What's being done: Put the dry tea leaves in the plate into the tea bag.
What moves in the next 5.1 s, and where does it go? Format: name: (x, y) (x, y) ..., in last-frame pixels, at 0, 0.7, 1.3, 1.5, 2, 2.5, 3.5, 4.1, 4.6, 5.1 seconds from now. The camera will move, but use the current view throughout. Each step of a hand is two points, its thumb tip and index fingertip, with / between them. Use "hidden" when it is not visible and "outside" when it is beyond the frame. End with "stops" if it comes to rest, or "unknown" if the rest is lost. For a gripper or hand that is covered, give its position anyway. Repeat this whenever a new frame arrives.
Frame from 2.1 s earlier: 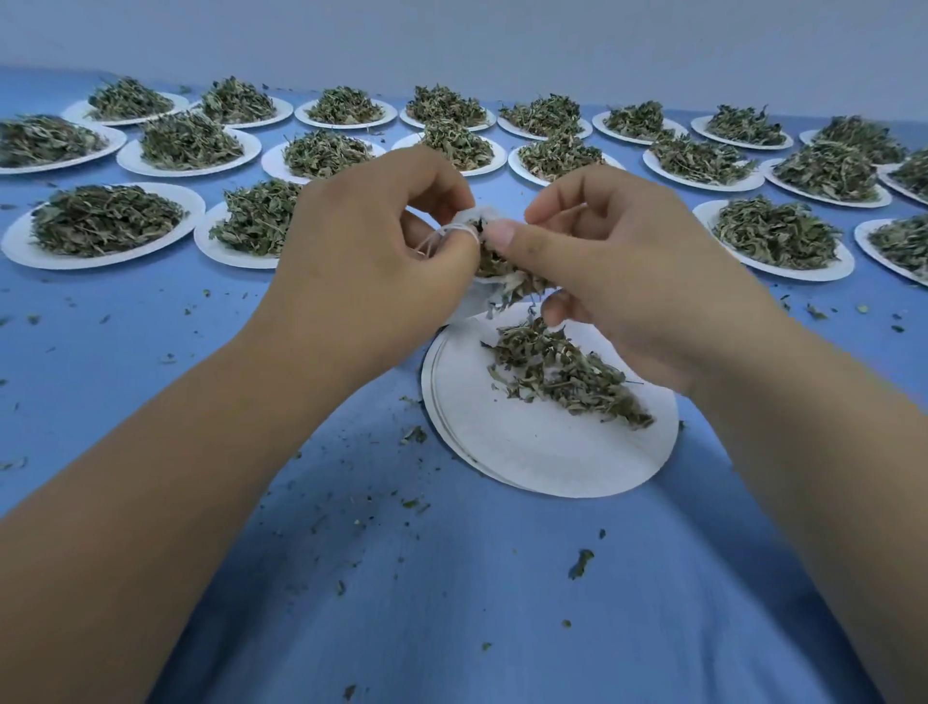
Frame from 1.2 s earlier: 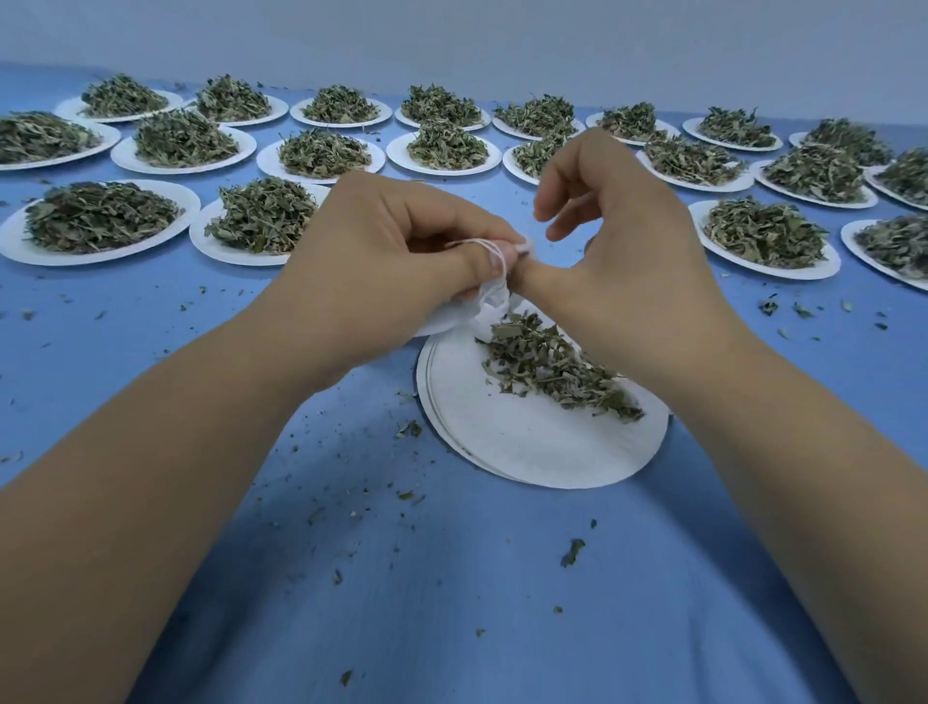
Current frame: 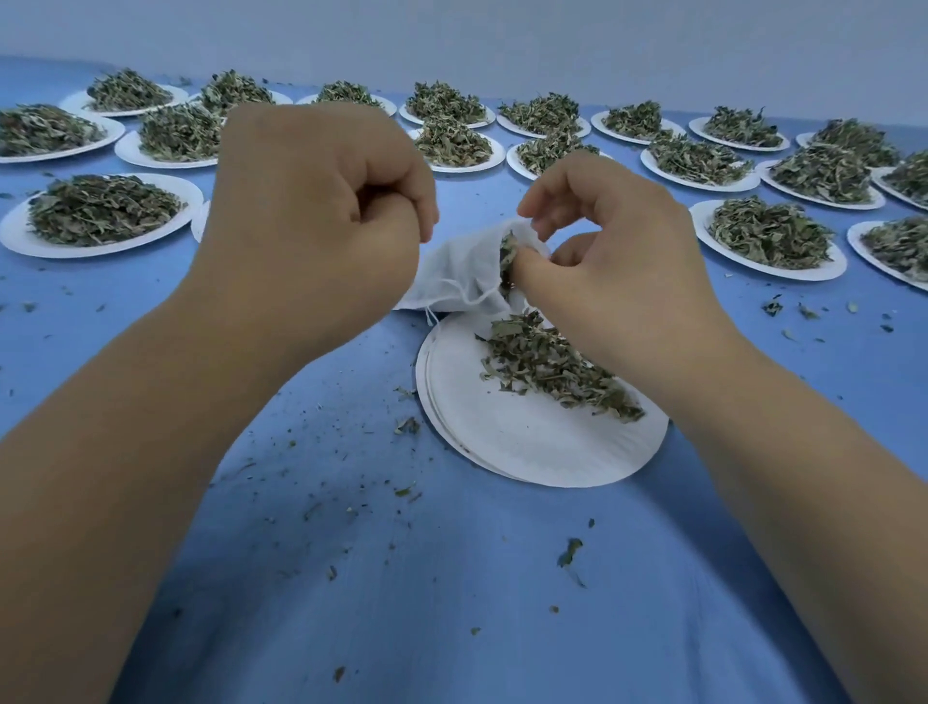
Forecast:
white drawstring tea bag: (461, 273) (450, 270) (447, 248) (456, 244) (463, 257) (472, 269) (469, 271) (482, 252) (472, 243) (470, 244)
small heap of dry tea leaves: (554, 366) (554, 366) (554, 366) (554, 366) (554, 366) (501, 383) (591, 440) (590, 198) (543, 195) (527, 219)
left hand: (374, 207)/(432, 231) (495, 342)/(503, 190) (475, 296)/(450, 258) (484, 296)/(470, 232) (449, 286)/(439, 270) (479, 299)/(450, 290) (466, 297)/(448, 290) (481, 278)/(471, 245) (493, 266)/(452, 265) (488, 262)/(437, 270)
right hand: (519, 242)/(520, 221) (478, 252)/(497, 230) (516, 296)/(456, 270) (519, 318)/(494, 301) (521, 363)/(516, 342) (494, 466)/(479, 363) (527, 394)/(592, 449) (618, 135)/(616, 155) (593, 126)/(549, 163) (537, 195)/(547, 117)

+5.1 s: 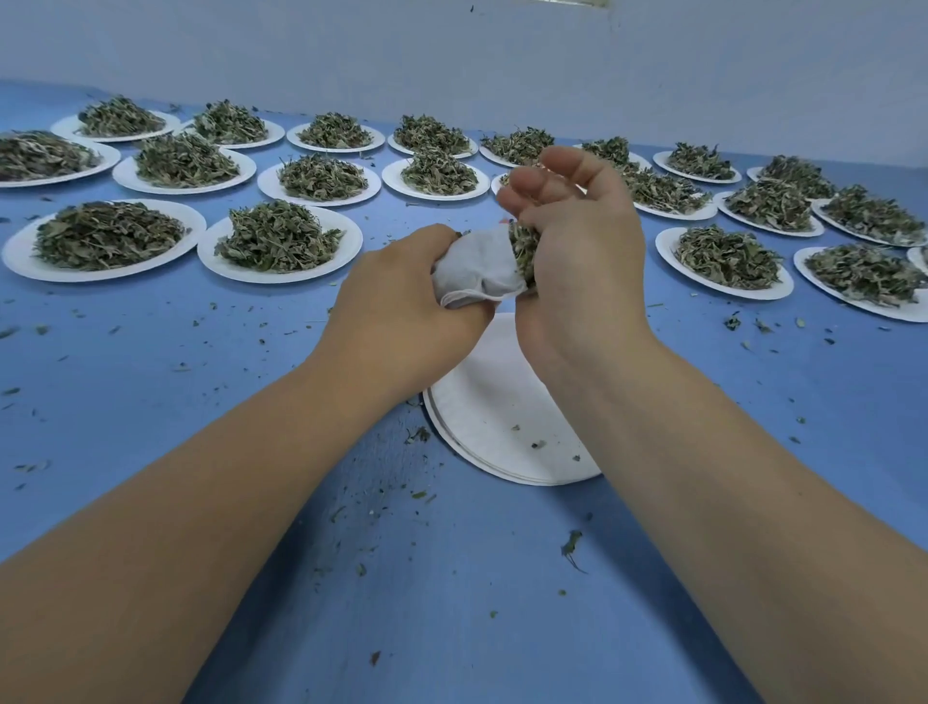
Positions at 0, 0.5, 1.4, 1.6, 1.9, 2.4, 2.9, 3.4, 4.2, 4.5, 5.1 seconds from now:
white drawstring tea bag: (473, 270) (490, 288) (498, 270) (503, 283) (497, 297) (474, 293) (487, 288) (487, 285) (470, 295) (466, 301) (481, 314)
small heap of dry tea leaves: (525, 250) (513, 249) (545, 282) (530, 276) (530, 286) (524, 279) hidden hidden hidden hidden hidden
left hand: (487, 285)/(444, 294) (520, 294)/(480, 292) (513, 270)/(504, 258) (513, 295)/(517, 259) (505, 302)/(519, 233) (475, 328)/(454, 299) (511, 302)/(477, 296) (500, 306)/(496, 277) (479, 312)/(478, 277) (474, 316)/(470, 286) (493, 327)/(482, 304)
right hand: (530, 227)/(539, 163) (523, 151)/(492, 182) (524, 258)/(519, 253) (528, 286)/(506, 262) (526, 311)/(489, 280) (527, 290)/(524, 276) (506, 279)/(503, 272) (523, 314)/(487, 283) (509, 368)/(490, 317) (516, 364)/(500, 359) (530, 432)/(500, 376)

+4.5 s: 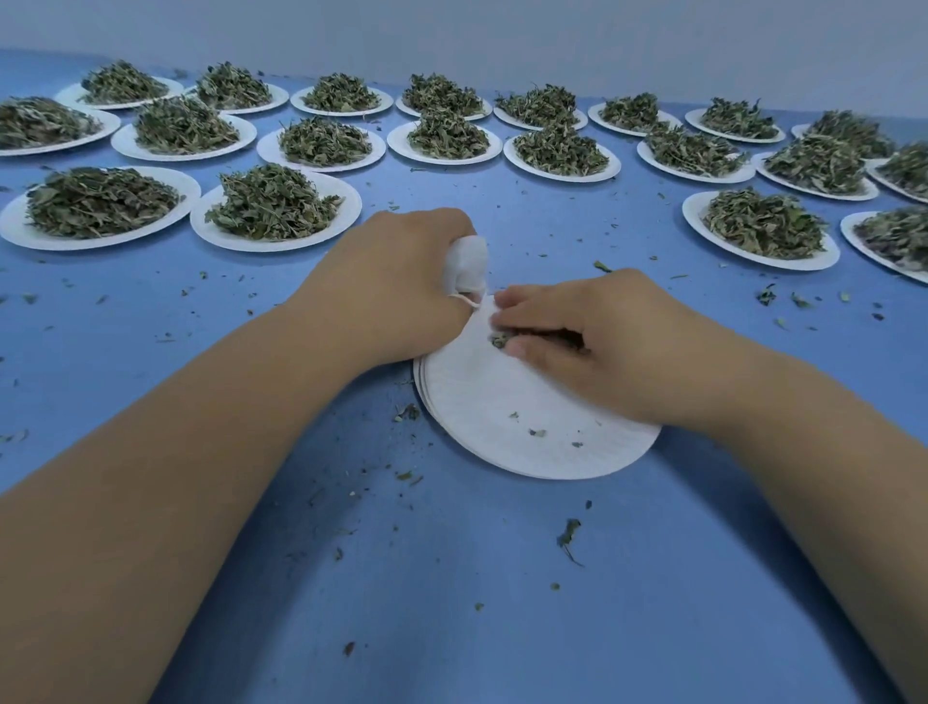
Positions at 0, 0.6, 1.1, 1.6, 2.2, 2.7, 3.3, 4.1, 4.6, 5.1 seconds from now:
white drawstring tea bag: (465, 270) (481, 284) (480, 279) (477, 279) (477, 280) (479, 258) (468, 216) (449, 199) (455, 207) (448, 201)
left hand: (473, 286)/(470, 253) (493, 298)/(483, 273) (488, 291)/(474, 273) (487, 288)/(476, 271) (492, 290)/(476, 274) (497, 275)/(486, 231) (502, 244)/(474, 155) (502, 219)/(467, 168) (480, 227)/(447, 224) (480, 214)/(458, 193)
right hand: (516, 338)/(500, 333) (525, 412)/(499, 351) (520, 410)/(516, 374) (524, 398)/(555, 408) (523, 371)/(608, 422) (528, 222)/(608, 274) (461, 117)/(467, 112) (425, 69)/(396, 82) (403, 17)/(366, 22) (545, 153)/(486, 116)

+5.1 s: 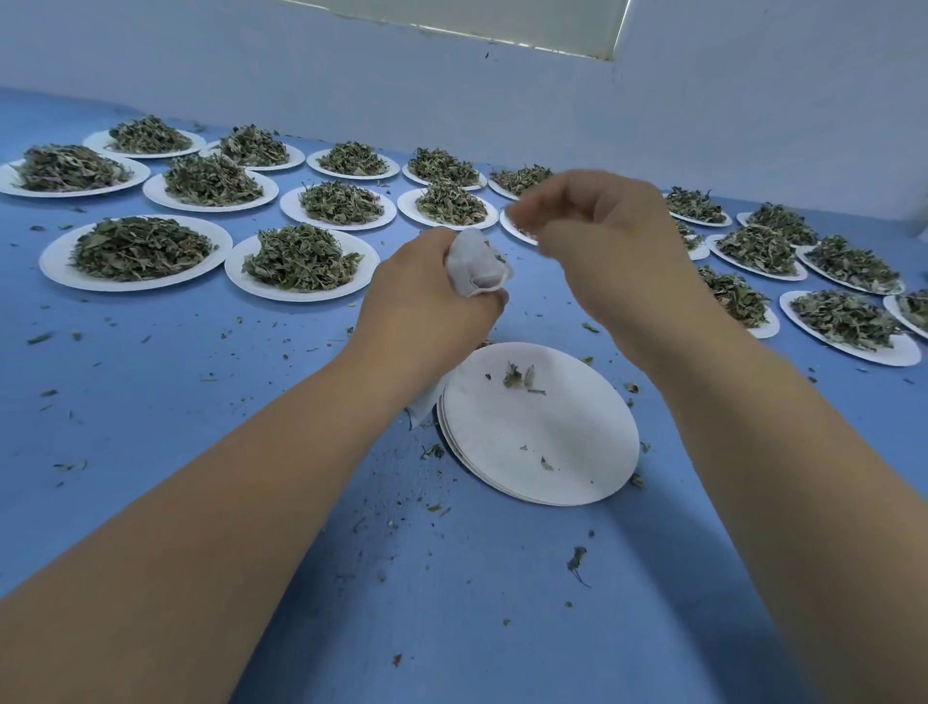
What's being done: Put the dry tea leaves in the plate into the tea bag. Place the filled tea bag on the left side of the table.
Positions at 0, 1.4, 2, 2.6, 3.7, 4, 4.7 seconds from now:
white drawstring tea bag: (471, 271) (424, 276) (434, 271) (409, 240) outside outside outside
left hand: (499, 284)/(479, 265) (436, 268)/(432, 245) (469, 261)/(442, 249) (417, 232)/(392, 235) outside unknown
right hand: (557, 244)/(513, 214) (469, 351)/(467, 341) (455, 237)/(448, 227) (411, 188)/(387, 224) outside outside outside

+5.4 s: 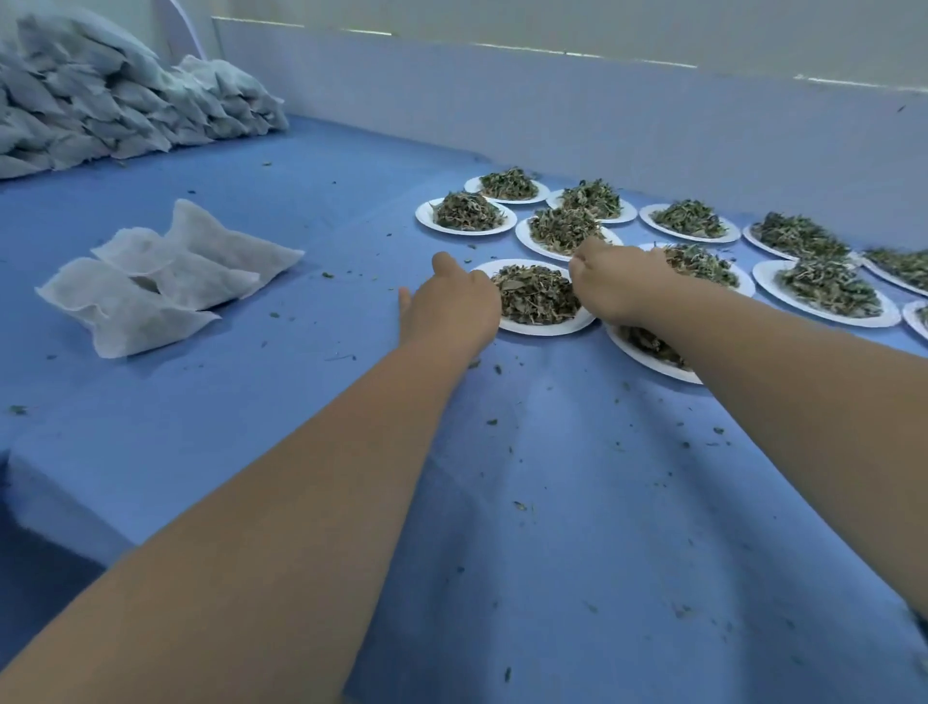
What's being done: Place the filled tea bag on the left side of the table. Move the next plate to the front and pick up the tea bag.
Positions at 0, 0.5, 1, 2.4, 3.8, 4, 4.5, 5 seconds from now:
paper plate of dry tea leaves: (534, 296) (589, 279) outside outside stops
left hand: (456, 295)/(461, 296) (502, 255)/(499, 221) (799, 406)/(819, 368) outside outside outside outside outside
right hand: (581, 257)/(587, 276) (664, 240)/(670, 258) outside outside outside outside outside outside

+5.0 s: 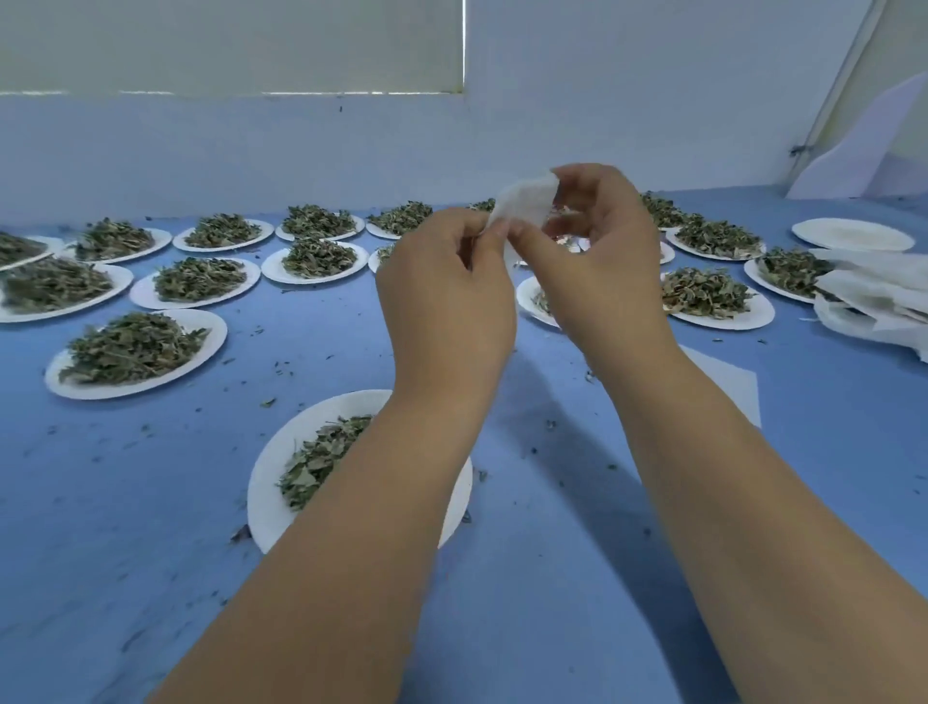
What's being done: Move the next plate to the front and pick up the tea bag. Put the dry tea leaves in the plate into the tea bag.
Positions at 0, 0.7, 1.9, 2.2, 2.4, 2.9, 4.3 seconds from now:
white drawstring tea bag: (522, 210) (272, 253) (266, 337) (262, 345) (258, 345) (256, 343) (307, 389)
left hand: (494, 218)/(505, 244) (270, 276)/(259, 272) (293, 367)/(248, 223) (289, 386)/(285, 269) (288, 387)/(285, 263) (297, 380)/(268, 276) (309, 420)/(323, 379)
right hand: (513, 222)/(542, 181) (317, 256)/(301, 255) (260, 391)/(301, 413) (243, 384)/(247, 421) (250, 390)/(251, 419) (285, 350)/(259, 368) (350, 384)/(337, 369)

